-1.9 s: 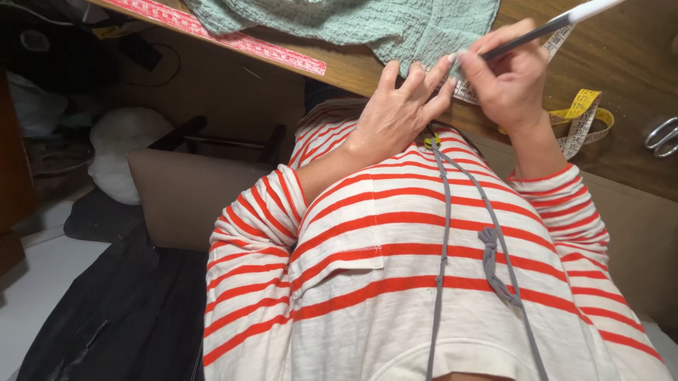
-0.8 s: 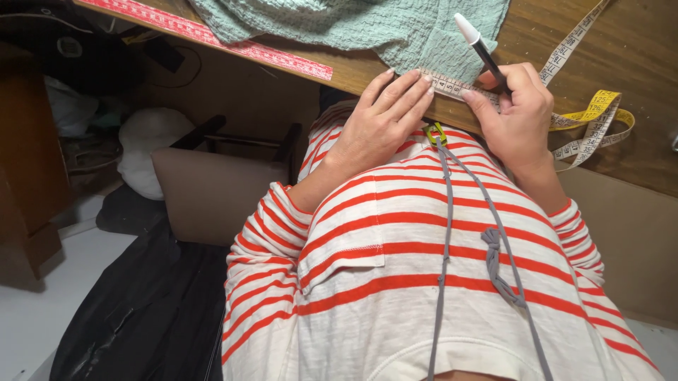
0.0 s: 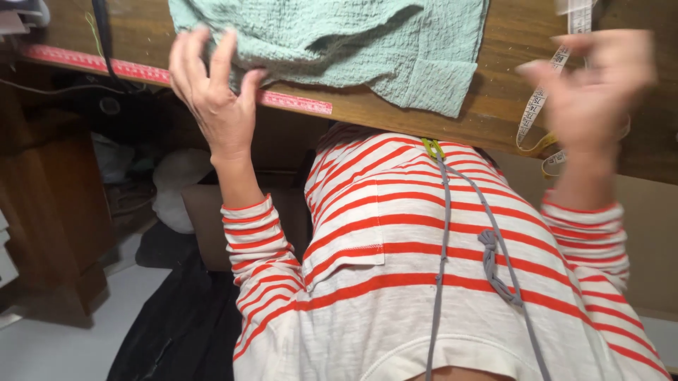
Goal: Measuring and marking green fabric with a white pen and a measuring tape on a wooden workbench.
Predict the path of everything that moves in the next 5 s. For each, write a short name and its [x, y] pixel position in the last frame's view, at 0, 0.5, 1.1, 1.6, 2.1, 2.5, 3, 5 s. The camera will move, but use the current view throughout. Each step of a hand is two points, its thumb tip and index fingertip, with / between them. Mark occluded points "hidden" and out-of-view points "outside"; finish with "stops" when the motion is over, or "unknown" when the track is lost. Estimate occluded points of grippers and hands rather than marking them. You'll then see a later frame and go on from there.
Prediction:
green crinkled fabric: [339, 42] [286, 22] [374, 9] outside outside outside stops
black pen with white cap: [529, 39] outside outside outside outside outside outside outside
yellow and white measuring tape: [538, 101] [557, 65] [557, 65] [557, 65] [601, 52] [590, 0] outside outside
left hand: [263, 64]/[233, 34] [47, 165]/[47, 133] outside outside [499, 5]/outside outside [505, 2]/outside outside
right hand: [517, 62]/[561, 45] [536, 76]/[563, 59] outside outside outside outside outside outside

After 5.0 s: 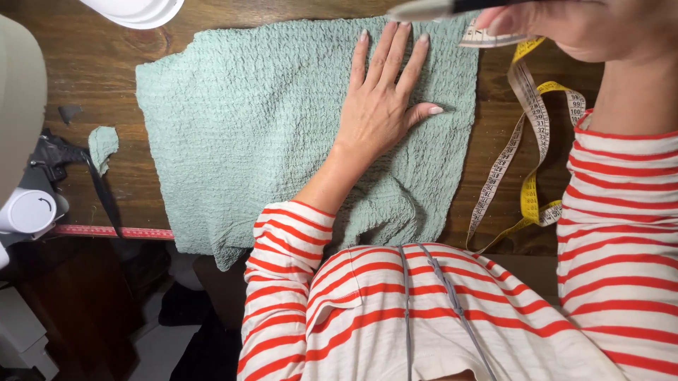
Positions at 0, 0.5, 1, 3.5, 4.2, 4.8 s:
black pen with white cap: [456, 6] [457, 16] [459, 23] hidden [481, 78] [519, 87]
yellow and white measuring tape: [533, 116] [526, 110] [520, 104] [513, 114] [512, 132] [511, 120]
left hand: [448, 111]/[425, 38] [439, 94]/[417, 61] [483, 128]/[450, 50] [487, 124]/[466, 41] [488, 132]/[465, 47] [457, 169]/[438, 95]

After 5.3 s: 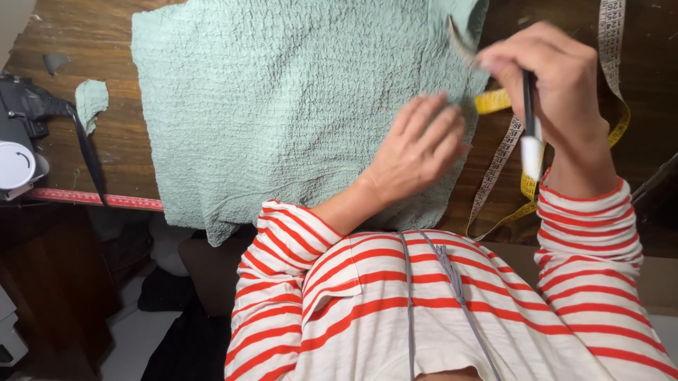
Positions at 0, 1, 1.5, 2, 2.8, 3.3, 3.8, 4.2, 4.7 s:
black pen with white cap: [530, 116] [491, 91] [486, 90] [600, 32] [577, 30] [575, 29] [574, 32] [502, 100] [517, 121]
yellow and white measuring tape: [500, 104] [493, 103] [493, 104] [515, 87] [552, 88] [550, 88] [550, 89] [503, 120] [499, 125]
left hand: [468, 143]/[463, 120] [464, 143]/[453, 74] [471, 142]/[450, 64] [475, 142]/[473, 61] [481, 147]/[474, 58] [480, 147]/[474, 58] [481, 147]/[474, 58] [483, 152]/[461, 60] [452, 161]/[432, 109]
right hand: [490, 49]/[490, 49] [482, 41]/[483, 40] [479, 46]/[482, 46] [562, 1]/[510, 27] [503, 1]/[509, 36] [507, 1]/[512, 37] outside/[509, 34] [498, 43]/[508, 34] [484, 83]/[495, 86]

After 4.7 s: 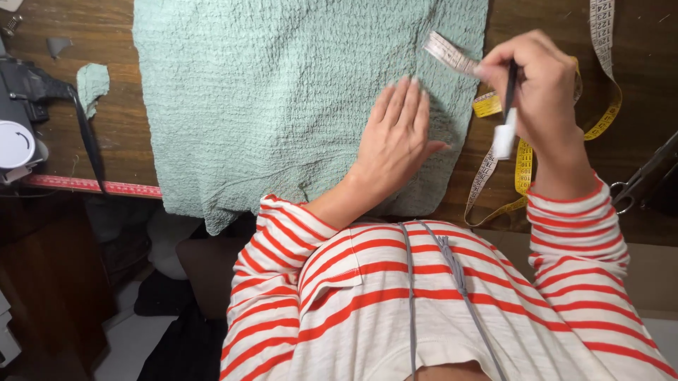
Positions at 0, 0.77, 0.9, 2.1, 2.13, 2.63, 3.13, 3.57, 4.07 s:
black pen with white cap: [510, 101] [482, 124] [481, 121] [483, 114] [487, 111] [561, 58] [552, 63] [550, 56] [523, 51]
yellow and white measuring tape: [493, 106] [490, 145] [489, 142] [486, 137] [487, 137] [489, 132] [533, 110] [534, 110] [537, 103]
left hand: [447, 145]/[427, 92] [423, 106]/[418, 80] [429, 116]/[426, 94] [451, 166]/[449, 96] [451, 165]/[449, 97] [458, 161]/[454, 87] stops
right hand: [476, 65]/[487, 67] [473, 86]/[473, 85] [475, 81]/[475, 82] [470, 73]/[478, 74] [470, 71]/[480, 72] [485, 38]/[498, 63] [478, 38]/[490, 69] [486, 33]/[491, 65] [484, 23]/[480, 64]

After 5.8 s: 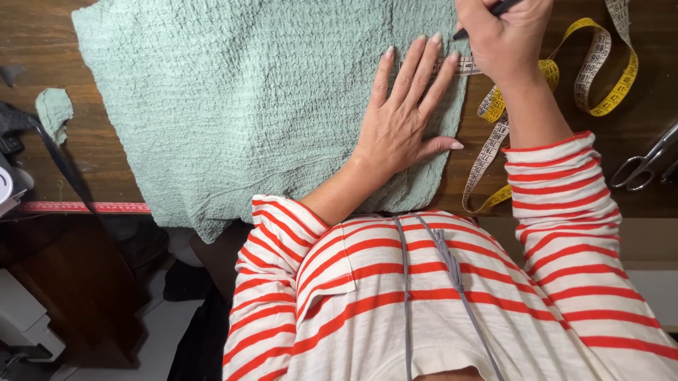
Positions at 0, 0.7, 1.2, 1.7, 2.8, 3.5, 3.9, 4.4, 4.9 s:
black pen with white cap: hidden hidden [477, 11] outside outside outside outside outside outside
yellow and white measuring tape: [549, 72] [549, 71] [550, 70] [506, 85] stops
left hand: [467, 148]/[454, 58] [465, 149]/[455, 55] [465, 148]/[457, 54] [463, 38]/outside [458, 50]/outside [463, 24]/outside [462, 27]/outside [460, 29]/outside [458, 29]/outside

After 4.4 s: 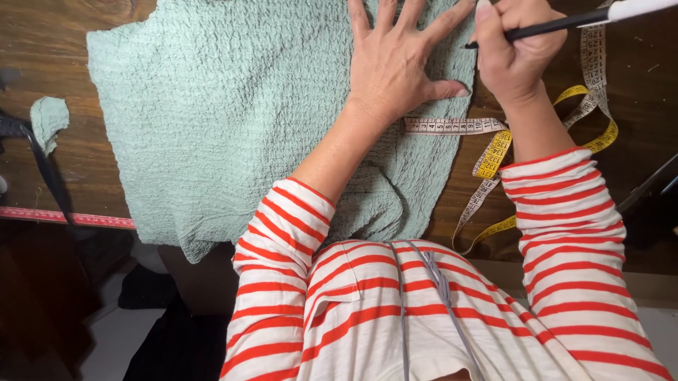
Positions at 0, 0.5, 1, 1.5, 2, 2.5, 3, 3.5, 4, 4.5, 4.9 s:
black pen with white cap: [572, 21] [560, 18] [502, 138] [496, 162] [460, 196] [451, 195] [451, 193] [548, 202] [530, 158] [533, 160] [534, 190]
yellow and white measuring tape: [496, 146] [496, 146] [496, 146] [494, 181] [523, 206] [521, 190] [523, 191] [472, 180] [524, 198] [524, 202] [523, 205]
left hand: [462, 94]/outside [460, 93]/[463, 1] [455, 81]/[446, 33] [395, 205]/[403, 178] [402, 222]/[385, 208] [435, 224]/[423, 169] [433, 225]/[424, 167] [435, 224]/[436, 164] stops
right hand: outside/[497, 34] outside/[485, 39] [471, 83]/[478, 73] [485, 127]/[499, 129] [438, 163]/[442, 165] [441, 153]/[444, 157] [441, 152]/[446, 155] [515, 182]/[476, 171] [460, 128]/[469, 154] [464, 121]/[473, 149] [472, 143]/[474, 168]

